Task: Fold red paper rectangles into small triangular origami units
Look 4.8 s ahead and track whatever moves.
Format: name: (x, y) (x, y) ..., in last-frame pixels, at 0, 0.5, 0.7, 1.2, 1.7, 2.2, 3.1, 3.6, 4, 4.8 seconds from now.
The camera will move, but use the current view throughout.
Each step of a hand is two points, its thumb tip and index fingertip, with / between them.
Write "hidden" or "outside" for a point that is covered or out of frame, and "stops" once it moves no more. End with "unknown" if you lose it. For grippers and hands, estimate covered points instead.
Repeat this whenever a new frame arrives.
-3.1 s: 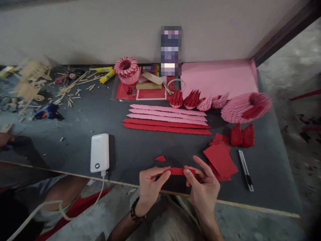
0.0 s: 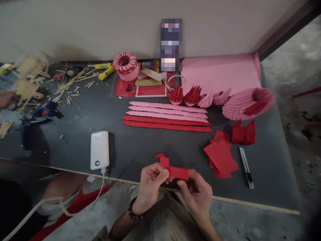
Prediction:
left hand: (169, 169)/(167, 179) (177, 177)/(173, 184) (177, 177)/(175, 185) (177, 177)/(174, 183) (173, 174)/(176, 171) (166, 175)/(172, 175) (171, 172)/(167, 178) (167, 171)/(175, 176) (172, 172)/(172, 167) (172, 170)/(174, 172)
right hand: (179, 181)/(180, 173) (183, 180)/(181, 178) (181, 175)/(182, 175) (181, 171)/(183, 175) (178, 173)/(180, 165) (175, 175)/(178, 165) (180, 184)/(182, 162) (178, 173)/(179, 170) (174, 174)/(175, 171) unknown

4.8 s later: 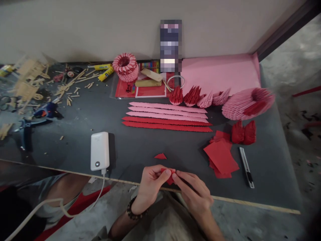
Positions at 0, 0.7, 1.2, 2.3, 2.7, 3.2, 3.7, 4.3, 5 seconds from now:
red folding paper piece: (170, 175) (170, 172) (171, 171) (174, 177) (175, 174) (174, 173) (174, 175) (175, 174) (176, 172)
left hand: (172, 170)/(175, 172) (177, 176)/(175, 172) (174, 172)/(175, 178) (172, 173)/(178, 173) (174, 172)/(176, 174) (173, 172)/(175, 174) (174, 175)/(173, 164) (173, 176)/(179, 175) (175, 174)/(173, 173)

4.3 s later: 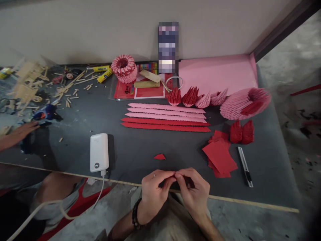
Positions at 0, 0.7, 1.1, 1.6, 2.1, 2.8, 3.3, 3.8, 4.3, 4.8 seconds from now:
red folding paper piece: (175, 175) (175, 172) (174, 175) (171, 173) (176, 172) (172, 176) (176, 177) (175, 175) (174, 168) (175, 167)
small red origami triangle: (160, 157) (160, 157) (160, 157) (160, 157) (160, 157) (160, 157) (160, 157) (162, 158) (171, 166) (172, 166)
left hand: (173, 177)/(178, 175) (175, 175)/(173, 173) (173, 171)/(174, 174) (172, 175)/(170, 175) (172, 175)/(173, 171) (172, 177)/(171, 174) (169, 176)/(175, 177) (160, 162)/(163, 153) (167, 167)/(172, 165) (167, 166)/(172, 166)
right hand: (178, 175)/(177, 175) (180, 174)/(177, 168) (178, 174)/(177, 172) (180, 179)/(174, 175) (179, 174)/(185, 162) unknown

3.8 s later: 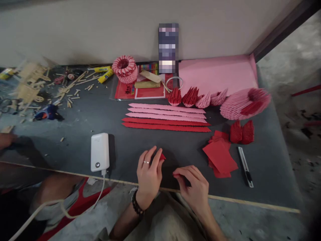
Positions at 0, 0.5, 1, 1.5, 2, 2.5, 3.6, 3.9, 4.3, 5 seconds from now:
red folding paper piece: (175, 175) (174, 167) (174, 167) (174, 166) (174, 166) hidden (174, 165) stops
small red origami triangle: (162, 157) (171, 166) (171, 166) (171, 165) (172, 166) hidden (172, 165) stops
left hand: (160, 161)/(163, 153) (167, 167)/(172, 165) stops
right hand: (179, 174)/(174, 175) (179, 171)/(175, 169) (179, 166)/(175, 166) (180, 166)/(175, 166) (181, 166)/(175, 166) (181, 168)/(174, 166) (181, 167)/(175, 166) (181, 167)/(175, 166) (181, 168)/(175, 166) (185, 171)/(173, 165)

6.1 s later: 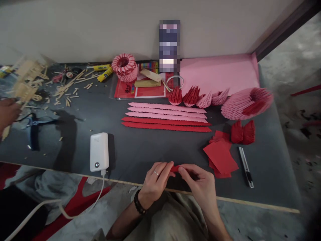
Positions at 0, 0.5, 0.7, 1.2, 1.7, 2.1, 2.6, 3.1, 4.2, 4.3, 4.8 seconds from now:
red folding paper piece: (176, 169) (174, 171) (175, 172) (176, 170) (172, 167) (156, 154) stops
small red origami triangle: (173, 169) (173, 171) (174, 172) (175, 170) (171, 167) (155, 154) (152, 153) stops
red folding paper piece: (221, 157) (221, 157) (221, 157) (221, 157) (221, 157) (218, 154) (188, 170) (176, 171) stops
left hand: (168, 172)/(175, 163) (168, 174)/(177, 167) (168, 175)/(177, 168) (169, 172)/(175, 164) (168, 169)/(173, 162) (154, 157)/(156, 147) (169, 179)/(167, 162) (168, 176)/(167, 178) (169, 169)/(169, 167) (169, 169)/(169, 168) (168, 171)/(166, 175)
right hand: (181, 168)/(179, 168) (178, 169)/(176, 170) (179, 171)/(177, 171) (178, 169)/(175, 170) (176, 168)/(172, 168) (211, 164)/(218, 155) (196, 179)/(193, 174) (185, 178)/(186, 175) (187, 169)/(193, 164) (187, 169)/(193, 164) (182, 173)/(194, 161)

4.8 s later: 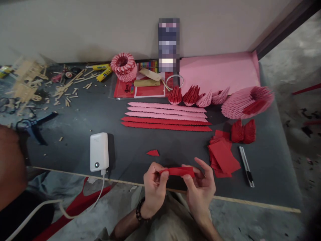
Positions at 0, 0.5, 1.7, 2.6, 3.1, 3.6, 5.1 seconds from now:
left hand: (167, 171)/(165, 175) (160, 173)/(158, 178) (168, 168)/(165, 171) (167, 168)/(161, 156) (171, 171)/(167, 178) (176, 176)/(172, 182) (171, 176)/(173, 177)
right hand: (182, 173)/(194, 160) (201, 171)/(219, 159) (172, 178)/(171, 182) (176, 174)/(176, 181) (180, 180)/(184, 167) (181, 179)/(179, 177) (176, 175)/(180, 171)

